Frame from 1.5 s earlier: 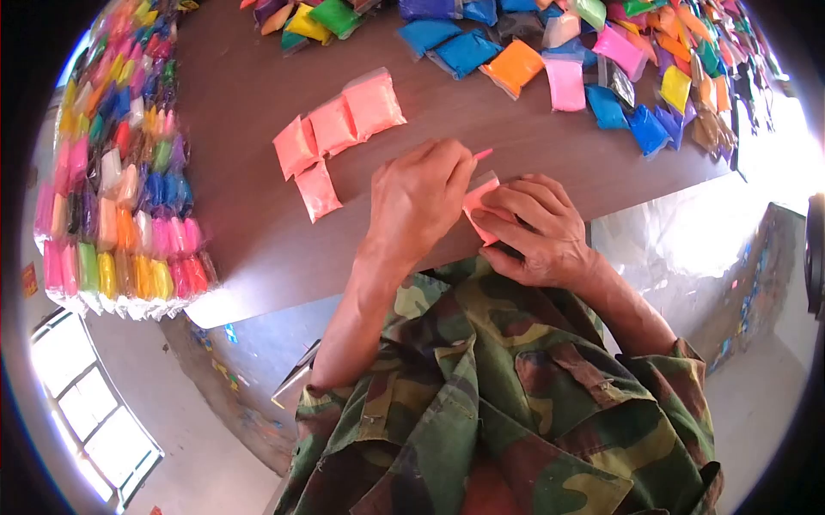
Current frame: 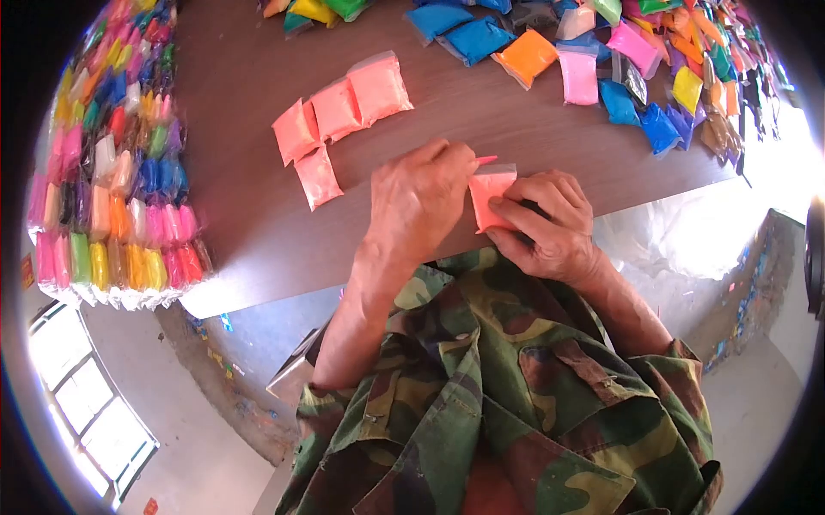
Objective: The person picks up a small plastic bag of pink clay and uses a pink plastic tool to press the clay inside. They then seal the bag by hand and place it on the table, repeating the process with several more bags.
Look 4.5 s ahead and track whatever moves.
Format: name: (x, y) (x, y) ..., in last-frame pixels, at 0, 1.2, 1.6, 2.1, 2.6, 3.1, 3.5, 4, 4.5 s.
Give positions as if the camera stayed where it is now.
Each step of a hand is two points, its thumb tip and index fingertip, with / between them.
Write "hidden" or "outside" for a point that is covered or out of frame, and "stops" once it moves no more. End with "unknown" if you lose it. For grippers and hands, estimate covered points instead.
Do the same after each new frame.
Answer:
pink plastic tool: (485, 160) (474, 197) (469, 196) (453, 188) (475, 205) (446, 193) (441, 188) (444, 182) (465, 175)
left hand: (467, 169)/(464, 164) (460, 203)/(455, 206) (457, 204)/(450, 208) (447, 201)/(440, 204) (459, 215)/(452, 217) (437, 208)/(432, 211) (434, 204)/(428, 208) (440, 195)/(435, 202) (455, 184)/(448, 187)
right hand: (498, 227)/(502, 209) (506, 208)/(505, 195) (498, 203)/(508, 195) (500, 198)/(508, 193) (499, 205)/(497, 193) (494, 201)/(498, 192) (492, 201)/(496, 190) (495, 203)/(497, 190) (498, 203)/(500, 191)

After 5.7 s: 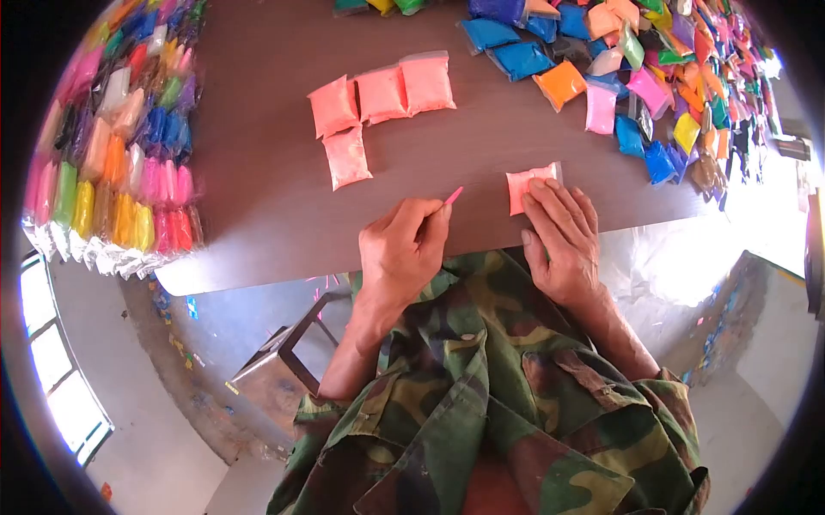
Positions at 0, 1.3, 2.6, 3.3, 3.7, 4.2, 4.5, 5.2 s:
pink plastic tool: (454, 197) (253, 184) (259, 53) (256, 51) (256, 52) (259, 54) (257, 55) (249, 58)
small bag of pink clay: (534, 188) (431, 167) (394, 148) stops
small bag of pink clay: hidden hidden outside outside outside (492, 164) (499, 167) (504, 163)
left hand: (442, 207)/(437, 207) (251, 193)/(256, 199) (257, 63)/(257, 68) (253, 61)/(256, 69) (252, 57)/(254, 67) (256, 59)/(256, 69) (254, 60)/(254, 69) (247, 62)/(248, 70)
right hand: (533, 232)/(530, 199) (448, 195)/(432, 176) outside outside outside (531, 163)/(537, 152) (519, 188)/(520, 159) (498, 212)/(497, 166)

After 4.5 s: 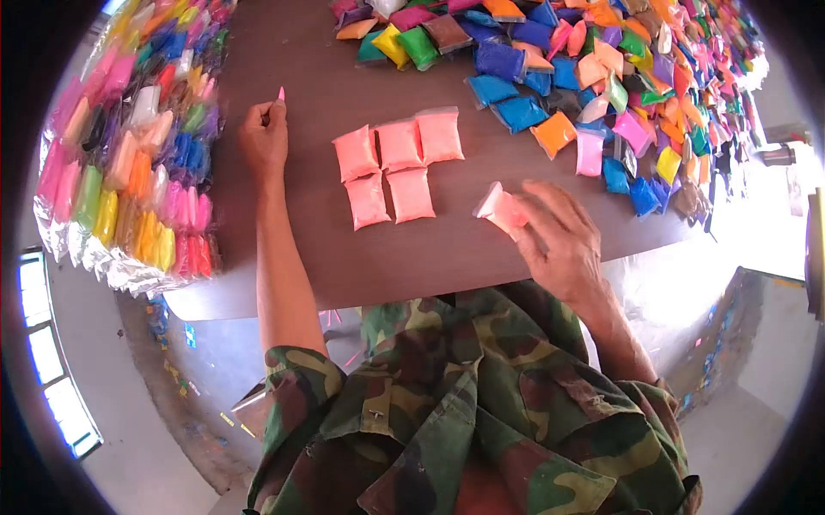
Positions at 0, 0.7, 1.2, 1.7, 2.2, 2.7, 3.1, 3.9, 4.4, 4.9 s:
pink plastic tool: (281, 95) (273, 97) (258, 166) (503, 222) (492, 206) (520, 209) (509, 206) (493, 221) (503, 234) (497, 223)
small bag of pink clay: (504, 211) (507, 207) (510, 210) (514, 223) (519, 225) stops
left hand: (278, 100)/(277, 108) (272, 101)/(271, 108) (256, 171)/(258, 179) (491, 229)/(489, 226) (483, 210)/(475, 213) (511, 205)/(499, 205) (497, 206)/(488, 208) (486, 224)/(478, 227) (492, 238)/(483, 241) (488, 233)/(480, 238)
right hand: (520, 229)/(520, 203) (501, 250)/(500, 210) (514, 255)/(507, 213) (514, 256)/(511, 226) (514, 259)/(517, 229) (512, 261)/(516, 228) (511, 266)/(516, 229) (515, 256)/(523, 235) (518, 253)/(523, 236) (521, 248)/(526, 230)

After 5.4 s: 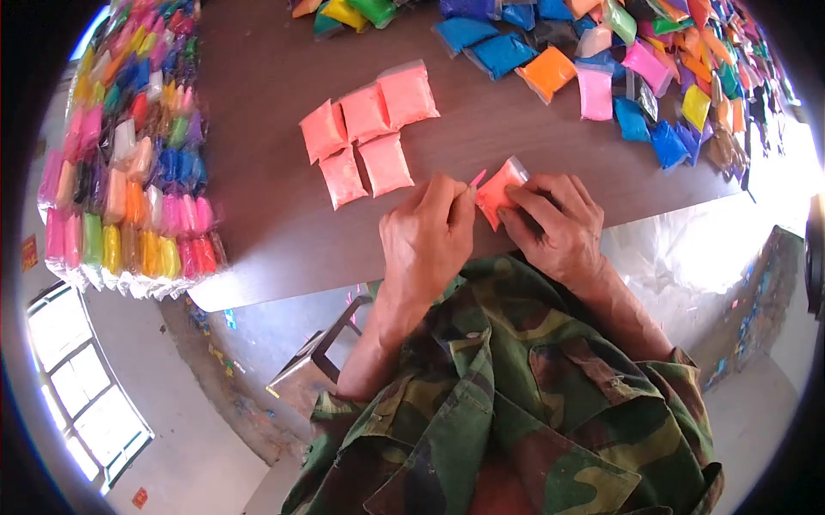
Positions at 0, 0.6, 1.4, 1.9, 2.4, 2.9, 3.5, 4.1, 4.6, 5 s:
pink plastic tool: (478, 178) (465, 182) (488, 208) (483, 200) (470, 184) (509, 197) (515, 176) (496, 161) (509, 192) (494, 173)
left hand: (467, 194)/(457, 199) (458, 196)/(450, 201) (471, 211)/(465, 217) (476, 209)/(465, 216) (460, 195)/(450, 198) (497, 207)/(490, 210) (506, 183)/(491, 187) (480, 169)/(471, 172) (502, 202)/(488, 202) (507, 209)/(492, 212)
right hand: (511, 211)/(515, 193) (506, 211)/(508, 196) (502, 212)/(510, 194) (501, 211)/(513, 193) (503, 228)/(515, 195) (523, 228)/(522, 212) (523, 234)/(529, 221) (525, 228)/(531, 216) (527, 221)/(528, 209) (526, 220)/(534, 210)

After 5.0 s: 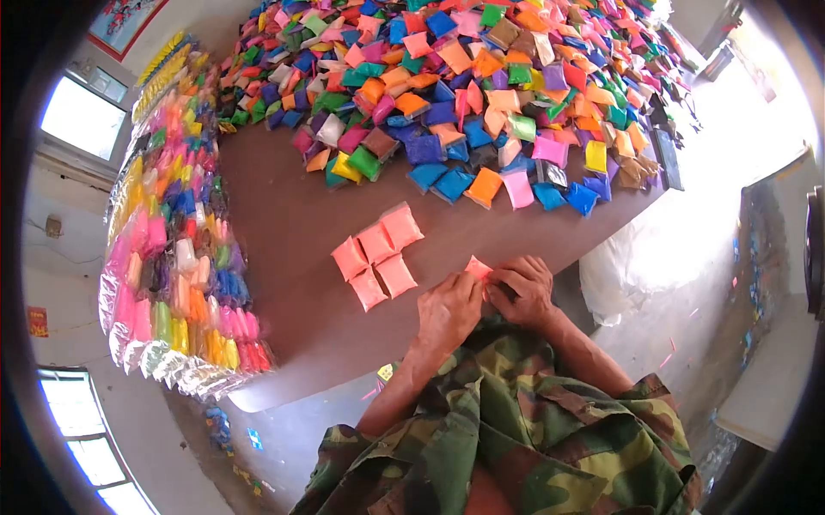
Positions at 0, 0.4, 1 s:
left hand: (478, 283)/(469, 287) (449, 266)/(444, 273) (464, 269)/(457, 276)

